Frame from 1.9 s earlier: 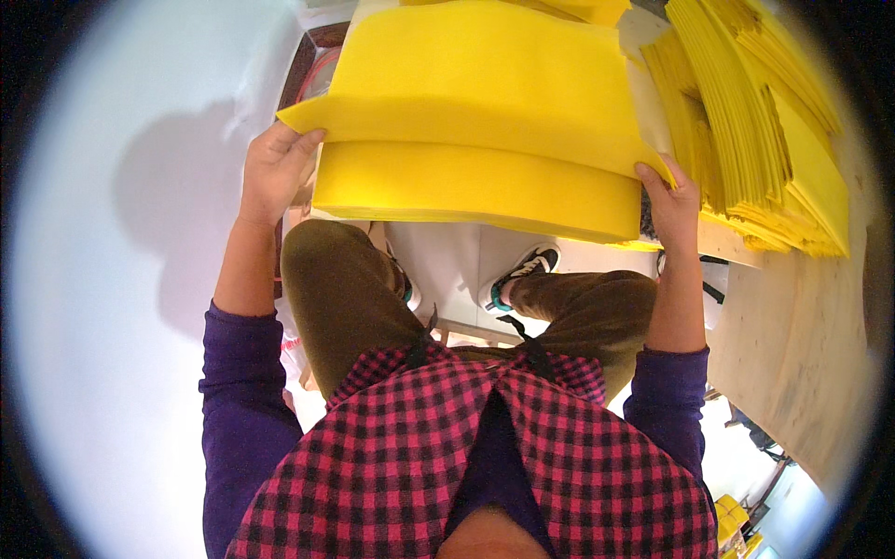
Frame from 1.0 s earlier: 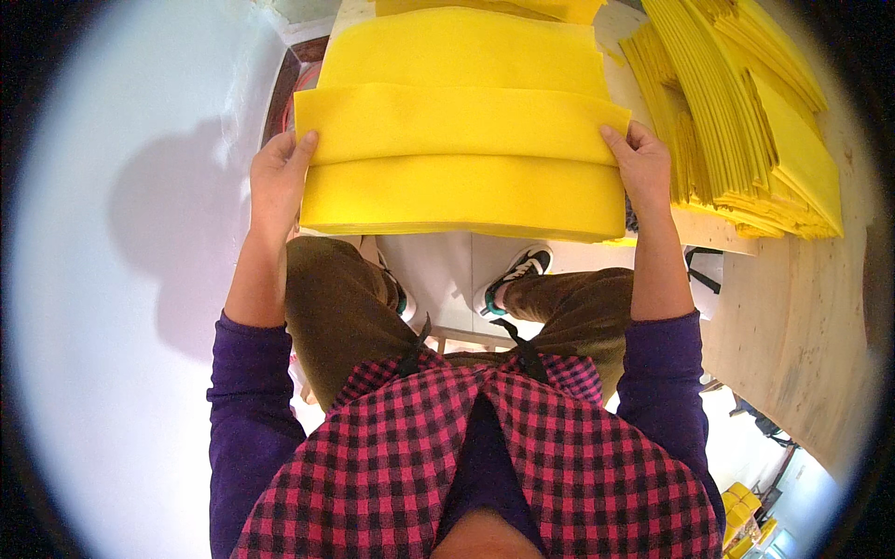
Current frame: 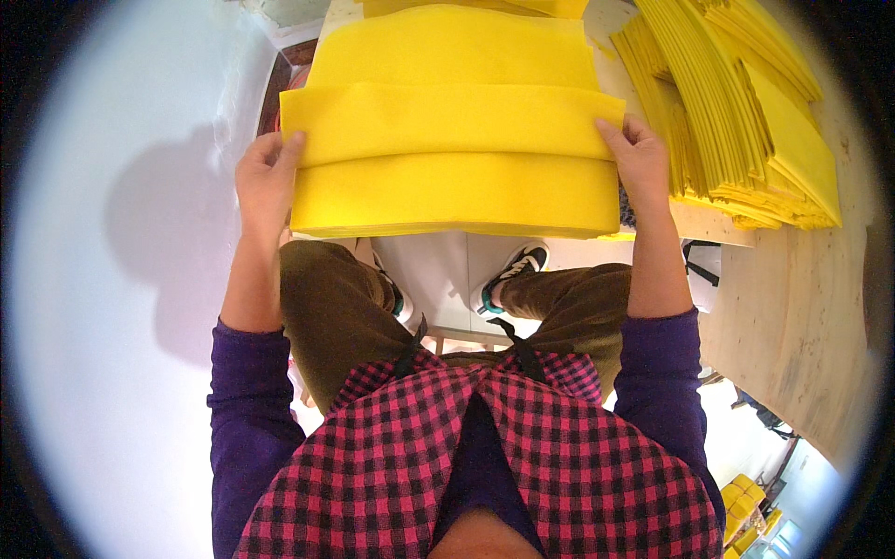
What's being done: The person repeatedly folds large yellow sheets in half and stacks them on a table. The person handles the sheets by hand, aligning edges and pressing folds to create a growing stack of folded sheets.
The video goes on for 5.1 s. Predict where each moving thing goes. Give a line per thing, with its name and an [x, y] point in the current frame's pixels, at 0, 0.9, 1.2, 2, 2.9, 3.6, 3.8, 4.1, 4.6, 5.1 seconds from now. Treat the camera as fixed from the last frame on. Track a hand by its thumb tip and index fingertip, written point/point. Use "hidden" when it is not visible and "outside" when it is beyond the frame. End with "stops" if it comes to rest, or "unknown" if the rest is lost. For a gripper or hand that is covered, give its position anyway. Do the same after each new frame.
bunch of yellow sheets: [453, 89] [468, 73] [465, 125] [469, 131] [477, 116] [485, 109] stops
left hand: [297, 135]/[300, 141] [265, 116]/[274, 103] [291, 154]/[297, 141] [296, 163]/[300, 145] [467, 183]/[473, 129] [524, 159]/[508, 152] [517, 159]/[503, 152] [521, 158]/[504, 154] [528, 159]/[511, 156] [528, 164]/[514, 156]
right hand: [599, 120]/[600, 121] [650, 136]/[646, 127] [610, 175]/[604, 166] [604, 181]/[601, 167] [603, 160]/[600, 149] [628, 189]/[635, 179] [613, 193]/[622, 184] [627, 191]/[630, 181] [599, 192]/[599, 184] [610, 168]/[607, 165]

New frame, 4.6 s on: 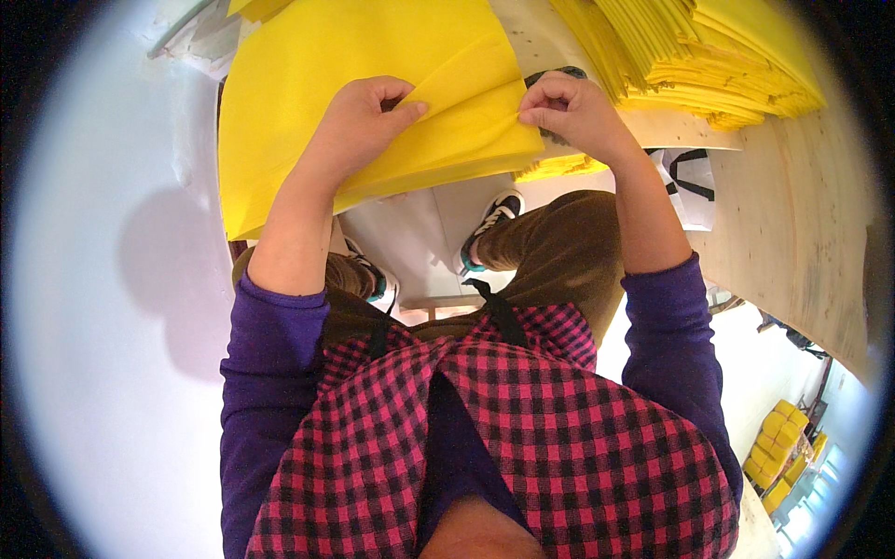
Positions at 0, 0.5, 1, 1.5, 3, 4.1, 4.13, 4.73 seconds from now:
bunch of yellow sheets: [364, 75] [362, 74] [362, 74] [360, 75] [361, 72] [333, 83] [333, 83] [324, 82]
left hand: [424, 107]/[412, 110] [425, 112]/[415, 109] [431, 111]/[422, 112] [430, 111]/[421, 112] [421, 124]/[425, 111] [372, 155]/[380, 116] [353, 163]/[359, 119] [238, 196]/[236, 164]
right hand: [521, 118]/[522, 109] [522, 88]/[524, 87] [516, 79]/[518, 80] [517, 80]/[520, 84] [507, 108]/[505, 33] [516, 91]/[502, 80] [516, 90]/[503, 79] [525, 82]/[514, 77]

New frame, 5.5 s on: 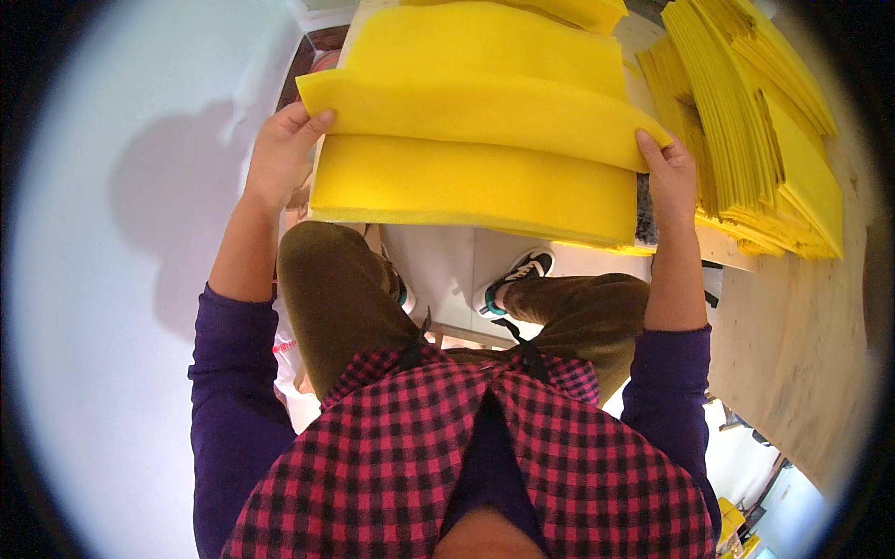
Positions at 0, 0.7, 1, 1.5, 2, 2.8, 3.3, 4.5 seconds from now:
left hand: [330, 114]/[340, 104] [343, 104]/[349, 108] [345, 108]/[351, 109] [348, 101]/[352, 107] [349, 99]/[356, 105] [348, 103]/[348, 103] [357, 79]/[356, 56] unknown
right hand: [640, 130]/[633, 120] [624, 125]/[623, 118] [620, 129]/[634, 118] [621, 130]/[639, 118] [617, 121]/[635, 108] [439, 125]/[463, 79] [554, 137]/[588, 107] [635, 174]/[622, 167]

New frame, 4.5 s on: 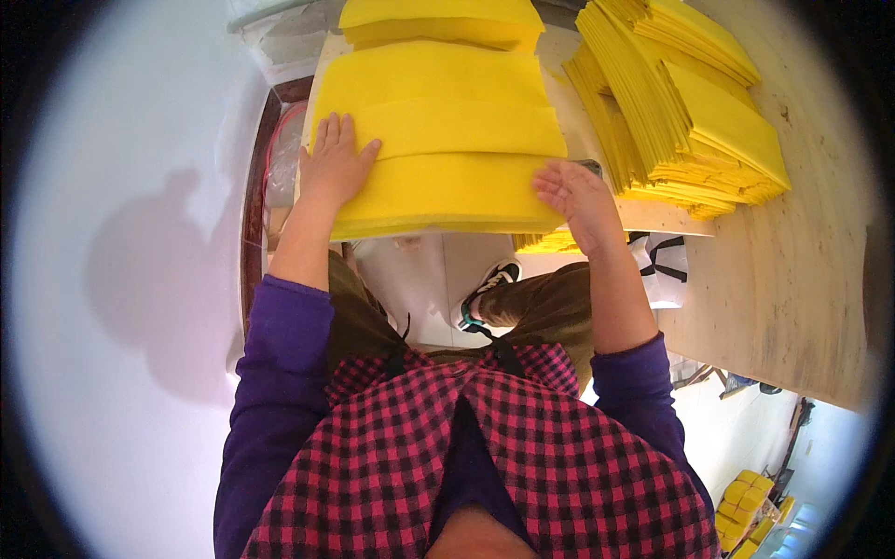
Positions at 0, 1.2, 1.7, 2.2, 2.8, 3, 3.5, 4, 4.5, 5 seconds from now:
bunch of yellow sheets: hidden [431, 101] [439, 105] [435, 112] [435, 107] [436, 117] [440, 125] [443, 121] [442, 121] [429, 130]
right hand: [564, 163]/[555, 162] [552, 115]/[546, 117] [555, 125]/[547, 129] [544, 90]/[537, 94] [548, 87]/[548, 81] [552, 97]/[550, 92] [550, 112]/[548, 107] [550, 111]/[548, 109] [563, 111]/[552, 103] [551, 105]/[546, 96]

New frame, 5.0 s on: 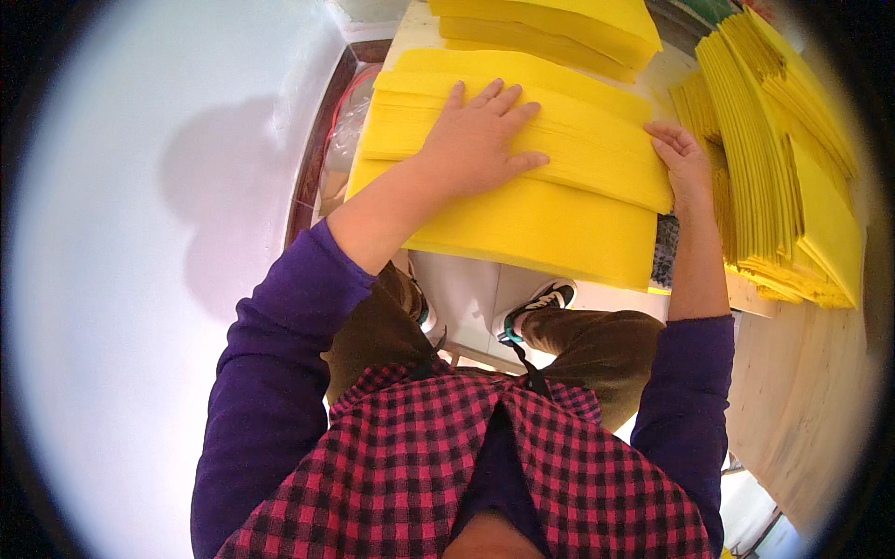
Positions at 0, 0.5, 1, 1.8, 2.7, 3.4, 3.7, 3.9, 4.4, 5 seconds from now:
bunch of yellow sheets: [515, 134] [519, 133] [529, 135] [534, 128] [523, 127] [524, 125] [528, 125] [523, 126] [529, 122] [685, 302]
left hand: [536, 154]/[532, 102] [530, 152]/[529, 100] [523, 149]/[524, 104] [522, 139]/[520, 99] unknown
right hand: [654, 139]/[651, 126] [654, 139]/[652, 127] [665, 130]/[664, 119] [539, 128]/[573, 100] [610, 142]/[650, 130] [623, 138]/[646, 125] [635, 123]/[639, 110] [630, 129]/[632, 117] [663, 129]/[666, 119] [810, 344]/[814, 335]

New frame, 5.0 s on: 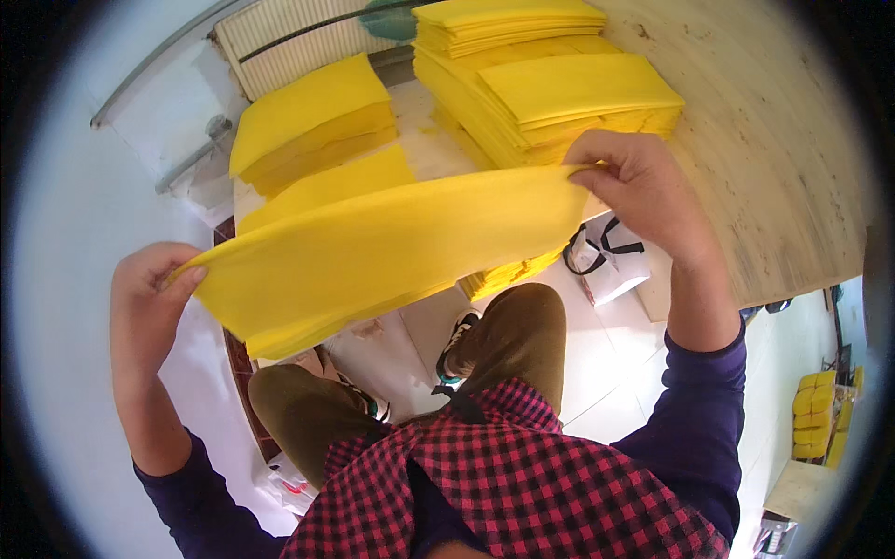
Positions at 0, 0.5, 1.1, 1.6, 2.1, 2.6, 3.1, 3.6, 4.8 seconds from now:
bunch of yellow sheets: [399, 252] [518, 81] [446, 129] [332, 263] [341, 262] stops
left hand: [196, 267]/[198, 268] [334, 30]/[330, 34] [141, 120]/[146, 115] [222, 253]/[221, 257] [241, 252]/[242, 247] [252, 250]/[244, 229] [244, 278]/[239, 255] [225, 270]/[228, 255] [227, 262]/[229, 250]
right hand: [582, 170]/[578, 161] [664, 52]/[667, 52] [680, 54]/[677, 53] [412, 168]/[415, 163] [401, 169]/[404, 164] [414, 171]/[407, 154] [457, 213]/[451, 199] [435, 173]/[427, 165] [412, 169]/[396, 162]

